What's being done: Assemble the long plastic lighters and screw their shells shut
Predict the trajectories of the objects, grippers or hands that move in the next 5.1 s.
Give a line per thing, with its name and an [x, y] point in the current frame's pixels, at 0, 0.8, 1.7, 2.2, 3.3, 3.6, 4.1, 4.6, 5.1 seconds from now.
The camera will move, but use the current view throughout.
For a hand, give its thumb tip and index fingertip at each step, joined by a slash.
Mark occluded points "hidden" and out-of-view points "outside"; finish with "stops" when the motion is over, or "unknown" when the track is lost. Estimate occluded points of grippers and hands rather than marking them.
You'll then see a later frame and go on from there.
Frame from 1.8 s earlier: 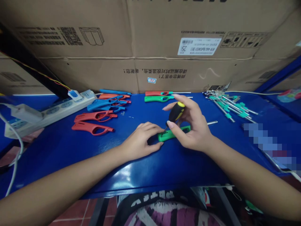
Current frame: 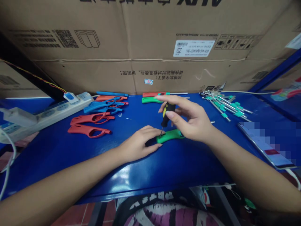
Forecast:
black and yellow screwdriver: [167, 114] [172, 120] [174, 122] [164, 115] [168, 119] [166, 122] [168, 121] [166, 123] [167, 117]
right hand: [169, 114]/[158, 98] [167, 118]/[160, 107] [166, 125]/[158, 112] [170, 118]/[155, 99] [162, 126]/[156, 108] [171, 120]/[155, 111] [164, 127]/[158, 116] [163, 128]/[154, 113] [168, 117]/[155, 102]

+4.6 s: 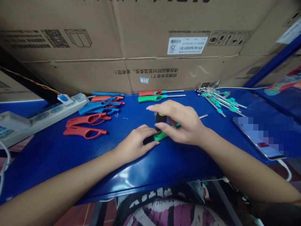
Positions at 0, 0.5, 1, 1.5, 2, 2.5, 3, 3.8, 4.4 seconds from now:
black and yellow screwdriver: [160, 121] [167, 113] [164, 116] [172, 123] [172, 115] [190, 116] [218, 81] [204, 101] hidden
green long lighter: [165, 134] [167, 133] [167, 133] [165, 136] [167, 135] [171, 135] [169, 132] [159, 97] [159, 90]
left hand: [160, 142]/[162, 136] [159, 142]/[163, 133] [159, 142]/[162, 137] [160, 143]/[163, 137] [160, 142]/[163, 136] [161, 144]/[165, 135] [155, 140]/[161, 129] [147, 101]/[145, 98] [148, 92]/[148, 90]
right hand: [158, 125]/[148, 111] [162, 114]/[149, 100] [155, 131]/[147, 121] [155, 129]/[152, 117] [162, 118]/[147, 106] [166, 115]/[167, 110] [204, 81]/[204, 81] [203, 106]/[198, 102] [199, 106]/[198, 101]

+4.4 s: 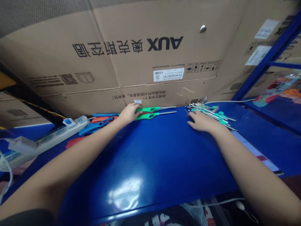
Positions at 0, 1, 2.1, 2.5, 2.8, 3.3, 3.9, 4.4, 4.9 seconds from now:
blue lighter shell half: [94, 126] [94, 126] [94, 126] [94, 122] [93, 121] [146, 150] [151, 136] [152, 142] [151, 140]
blue lighter shell half: [94, 127] [94, 127] [94, 127] [94, 124] [93, 124] [145, 153] [149, 143] [152, 154] [152, 150]
left hand: [142, 112]/[142, 109] [141, 114]/[141, 112] [95, 129]/[101, 123] [92, 130]/[98, 124] [95, 128]/[100, 120] [148, 156]/[156, 146] [146, 148]/[147, 135] [147, 152]/[151, 143] [143, 151]/[150, 145]
right hand: [189, 121]/[188, 117] [188, 120]/[187, 115] [166, 132]/[165, 133] [166, 133]/[165, 134] [166, 132]/[165, 133] [161, 153]/[158, 149] [165, 131]/[167, 134] [168, 149]/[169, 146] [165, 145]/[164, 144]

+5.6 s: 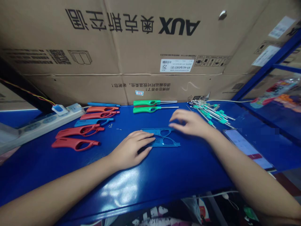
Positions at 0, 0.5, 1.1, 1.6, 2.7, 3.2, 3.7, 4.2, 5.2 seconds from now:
metal lighter tube with wired igniter: hidden hidden [207, 95] [168, 108] [152, 148] [154, 152] [163, 134] [167, 140] [161, 140]
left hand: [150, 149]/[157, 141] [151, 148]/[152, 141] [150, 148]/[152, 141] [140, 151]/[144, 146] [146, 151]/[150, 148] [151, 158]/[153, 152] [141, 139]/[145, 150] [144, 144]/[146, 142] [144, 144]/[146, 141]
right hand: [172, 125]/[171, 123] [210, 115]/[209, 112] [209, 101]/[208, 99] [178, 115]/[169, 111] [155, 151]/[151, 152] [154, 153]/[157, 155] [164, 136]/[168, 136] [165, 144]/[168, 143] [163, 142]/[161, 142]

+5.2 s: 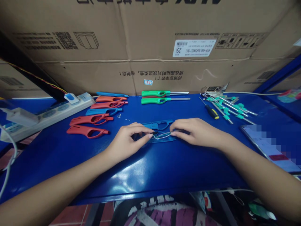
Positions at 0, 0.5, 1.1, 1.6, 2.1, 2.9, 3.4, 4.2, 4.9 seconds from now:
metal lighter tube with wired igniter: [172, 132] [169, 123] [170, 125] [170, 126] [169, 125] [174, 134] [176, 134] [174, 135] [173, 138]
left hand: [153, 136]/[155, 133] [152, 131]/[151, 131] [152, 135]/[152, 136] [152, 135]/[150, 142] [151, 136]/[152, 133] [153, 137]/[155, 134] [153, 137]/[156, 134] stops
right hand: [173, 135]/[171, 134] [175, 127]/[166, 124] [175, 129]/[164, 125] [175, 130]/[164, 126] [176, 130]/[164, 122] [178, 137]/[175, 137] [177, 137]/[178, 134] [177, 134]/[182, 138] [179, 138]/[181, 140]

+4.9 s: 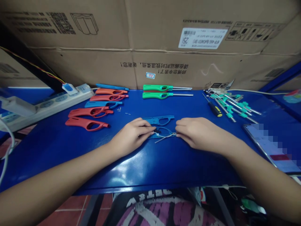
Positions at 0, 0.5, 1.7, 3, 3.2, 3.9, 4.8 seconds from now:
metal lighter tube with wired igniter: [174, 134] [178, 135] [170, 139] [172, 135] [171, 135] [167, 136] [166, 136]
left hand: [153, 133]/[159, 129] [155, 137]/[160, 131] [158, 143]/[164, 136] [153, 141]/[161, 139] stops
right hand: [181, 134]/[182, 137] [184, 135]/[185, 136] [166, 135]/[170, 138] [173, 138]/[173, 137] [171, 139]/[168, 137] [170, 137]/[170, 138] [168, 135]/[168, 136]

